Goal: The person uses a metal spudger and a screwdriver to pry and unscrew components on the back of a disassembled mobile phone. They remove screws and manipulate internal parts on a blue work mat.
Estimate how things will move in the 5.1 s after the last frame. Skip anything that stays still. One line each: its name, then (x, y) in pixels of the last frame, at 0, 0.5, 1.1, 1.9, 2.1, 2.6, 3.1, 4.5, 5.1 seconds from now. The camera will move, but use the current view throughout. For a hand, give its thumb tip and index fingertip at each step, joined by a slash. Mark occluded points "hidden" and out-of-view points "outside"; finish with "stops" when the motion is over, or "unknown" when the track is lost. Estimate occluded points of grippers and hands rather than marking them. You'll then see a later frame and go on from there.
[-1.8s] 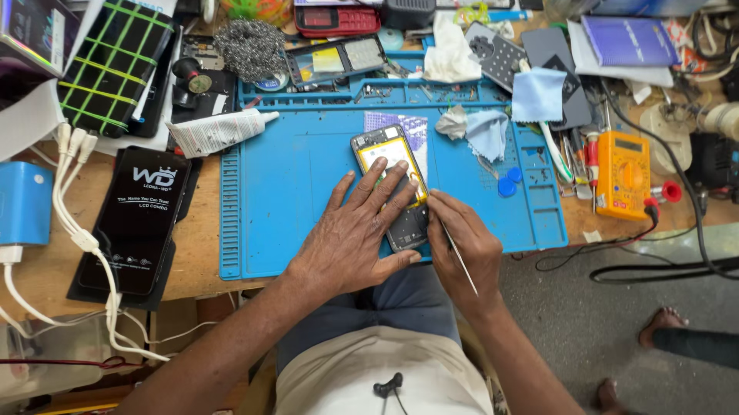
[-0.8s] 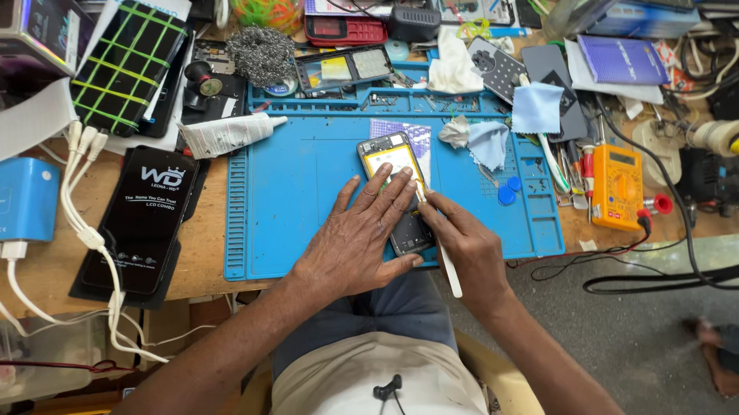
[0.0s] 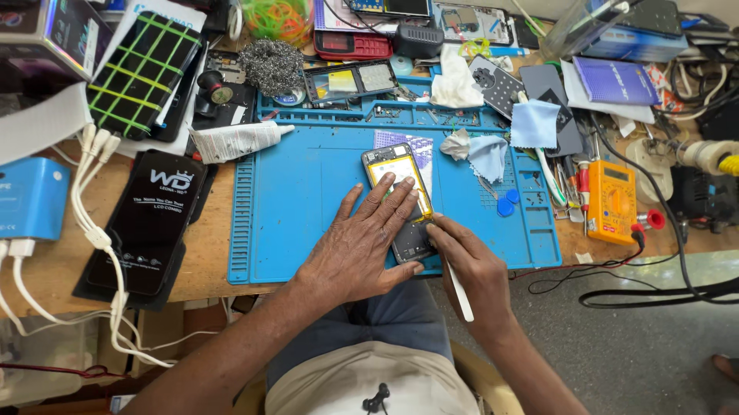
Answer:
disassembled smartphone: (400, 202) (389, 207) (402, 199) (405, 202) (406, 203) (402, 206) (395, 202) (375, 195) (381, 198)
metal tweezers (spudger): (455, 279) (456, 287) (476, 276) (489, 274) (482, 265) (476, 271) (461, 247) (396, 197) (406, 204)
left hand: (417, 273)/(409, 193) (404, 275)/(397, 197) (426, 265)/(416, 187) (428, 269)/(421, 191) (430, 270)/(423, 191) (423, 279)/(416, 196) (413, 273)/(407, 189) (383, 261)/(370, 178) (387, 269)/(375, 186)
right hand: (437, 238)/(427, 217) (430, 246)/(431, 230) (449, 233)/(452, 219) (456, 234)/(459, 220) (453, 228)/(456, 212) (448, 226)/(449, 211) (432, 213)/(433, 195) (384, 178)/(374, 148) (389, 179)/(381, 153)

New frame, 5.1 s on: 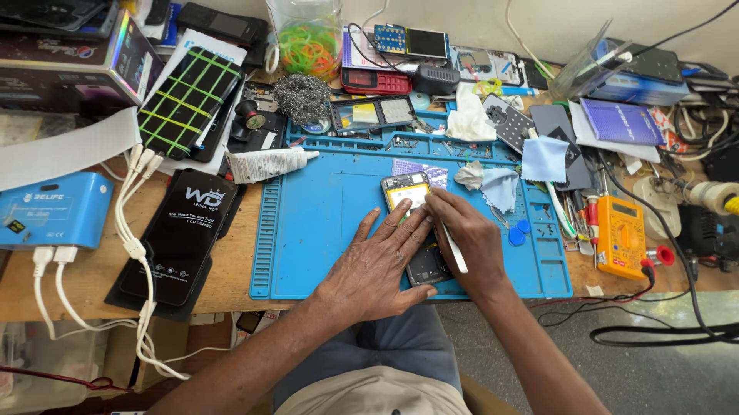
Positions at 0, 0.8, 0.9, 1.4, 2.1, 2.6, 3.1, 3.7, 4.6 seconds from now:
disassembled smartphone: (417, 228) (420, 235) (426, 239) (437, 244) (486, 263) (486, 263) (486, 263) (476, 266) (446, 265)
metal tweezers (spudger): (449, 236) (481, 306) (483, 302) (530, 330) (644, 384) outside (632, 400) (638, 386) (552, 336)
purple and white HD+ Combo card: (426, 175) (426, 175) (426, 175) (426, 175) (426, 175) (426, 175) (426, 175) (426, 238) (417, 214)
left hand: (430, 293)/(421, 219) (437, 299)/(433, 228) (444, 306)/(440, 233) (462, 318)/(457, 237) (499, 342)/(484, 351) (526, 393)/(513, 414) (491, 358)/(562, 289) (512, 315)/(524, 251) (478, 305)/(461, 253)
right hand: (434, 214)/(429, 191) (461, 273)/(454, 252) (466, 272)/(462, 253) (497, 303)/(493, 287) (624, 375)/(621, 358) outside (621, 395)/(619, 369) (627, 374)/(630, 352) (543, 315)/(547, 298)

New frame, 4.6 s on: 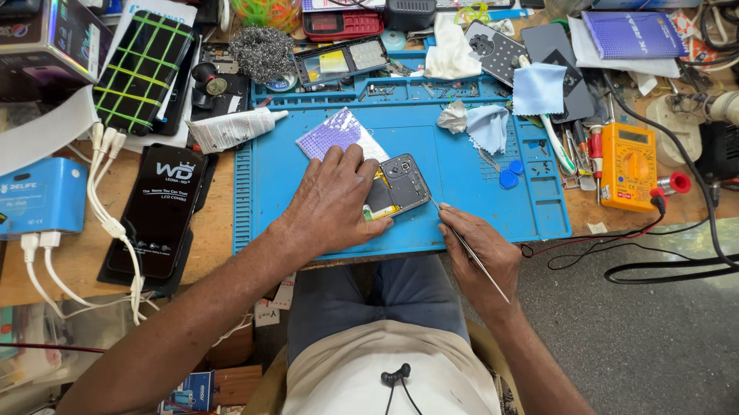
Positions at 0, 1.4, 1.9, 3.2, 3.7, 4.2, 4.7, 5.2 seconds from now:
disassembled smartphone: (372, 196) (393, 162) (491, 168) (393, 208) (401, 196) stops
metal tweezers (spudger): (472, 252) (610, 174) stops
red and white screwdriver: (597, 150) (597, 150) (597, 150) hidden (640, 134) (498, 196) (479, 199) (468, 194)
purple and white HD+ Combo card: (344, 150) (475, 192) (418, 213) (436, 213) stops
left hand: (384, 226)/(365, 178) (466, 168)/(439, 124) (382, 251)/(376, 176) (402, 253)/(397, 177) (399, 244)/(390, 166) (436, 267)/(446, 210) (440, 263)/(445, 211) (446, 259)/(456, 221)
right hand: (443, 229)/(444, 211) (491, 252)/(495, 205) (564, 236)/(542, 205) (648, 163)/(649, 171) (700, 132)/(707, 122) (514, 214)/(570, 186) (494, 216)/(540, 195) (496, 239)/(526, 207)

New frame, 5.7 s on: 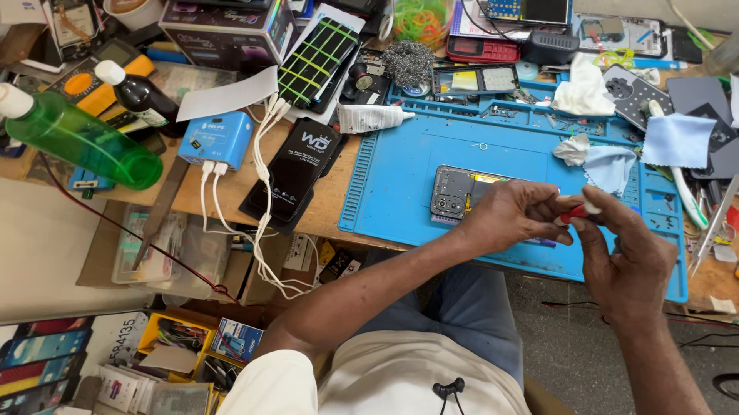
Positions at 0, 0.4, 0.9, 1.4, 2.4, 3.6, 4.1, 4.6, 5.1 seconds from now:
disassembled smartphone: (494, 199) (494, 199) (494, 199) (494, 199) (461, 189) (467, 192) (470, 192) (491, 201) (491, 201)
red and white screwdriver: (574, 213) (611, 189) hidden hidden (555, 185) (549, 204) (561, 200) (624, 218) (671, 238)
left hand: (566, 228)/(580, 211) (456, 181)/(455, 153) (360, 117)/(352, 100) (347, 130)/(343, 116) (522, 201)/(546, 168) (497, 216)/(515, 213) (500, 213)/(510, 214) (519, 224)/(532, 215) (405, 161)/(409, 158)
right hand: (574, 222)/(595, 195) (606, 200)/(634, 176) unknown

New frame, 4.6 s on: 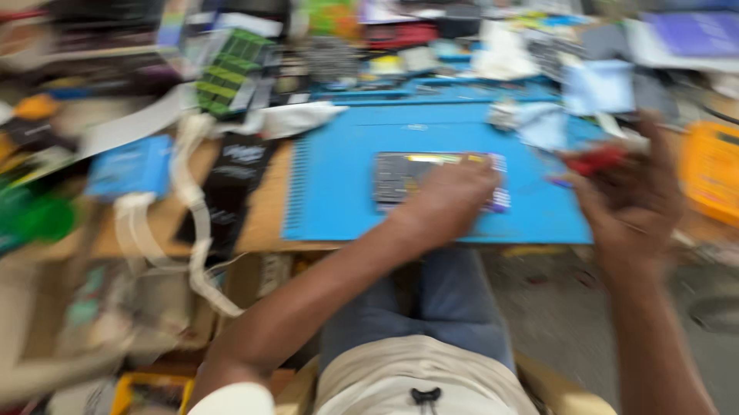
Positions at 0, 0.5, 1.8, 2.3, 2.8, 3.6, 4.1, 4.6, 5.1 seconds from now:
disassembled smartphone: (433, 180) (433, 180) (450, 184) (459, 192) (459, 192) (459, 192) (453, 185) stops
red and white screwdriver: (595, 161) (649, 173) (548, 178) (563, 174) (554, 173) (557, 171) (555, 168) (604, 160) (650, 192)
left hand: (481, 200)/(493, 187) (342, 156)/(345, 151) (469, 216)/(473, 161) (537, 187)/(553, 140) (552, 199)/(573, 139) (539, 200)/(560, 138) (491, 200)/(504, 194) (507, 200)/(510, 198) (515, 207)/(508, 194)
right hand: (573, 182)/(640, 124) (613, 191)/(676, 151) (532, 192)/(550, 142) (540, 193)/(557, 136) (546, 189)/(563, 134) (541, 187)/(564, 126) (539, 188)/(574, 119) (580, 178)/(655, 113) (622, 202)/(720, 150)

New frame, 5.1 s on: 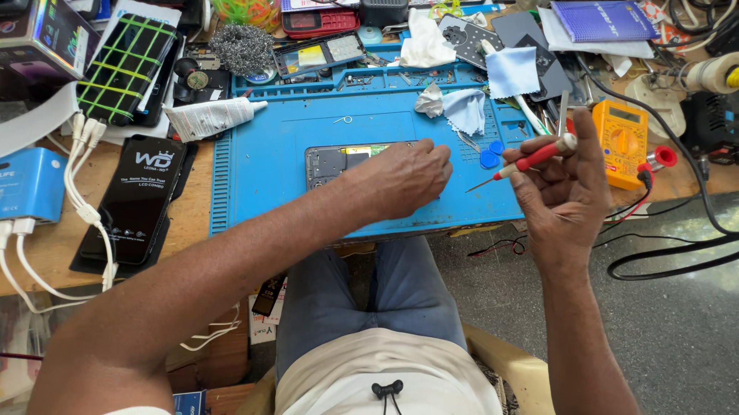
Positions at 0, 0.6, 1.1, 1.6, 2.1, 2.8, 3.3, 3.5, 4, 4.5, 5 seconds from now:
red and white screwdriver: (531, 159) (470, 155) (458, 154) (457, 154) (452, 155) (521, 145) (547, 161) (541, 158) (538, 147) (530, 147) (515, 147)
left hand: (430, 185)/(424, 173) (408, 195)/(420, 171) (407, 193)/(417, 170) (407, 194)/(417, 169) (409, 186)/(422, 169) (431, 189)/(432, 180) (449, 185)/(443, 175) (440, 199)/(438, 184) (387, 153)/(382, 145) (255, 142)/(258, 138) (233, 153)/(258, 145)
right hand: (512, 170)/(578, 117) (456, 173)/(485, 116) (445, 173)/(468, 116) (440, 172)/(462, 119) (439, 179)/(455, 114) (499, 165)/(559, 111) (523, 175)/(587, 128) (514, 169)/(584, 122) (517, 158)/(563, 128) (508, 156)/(520, 147) (499, 161)/(542, 121)

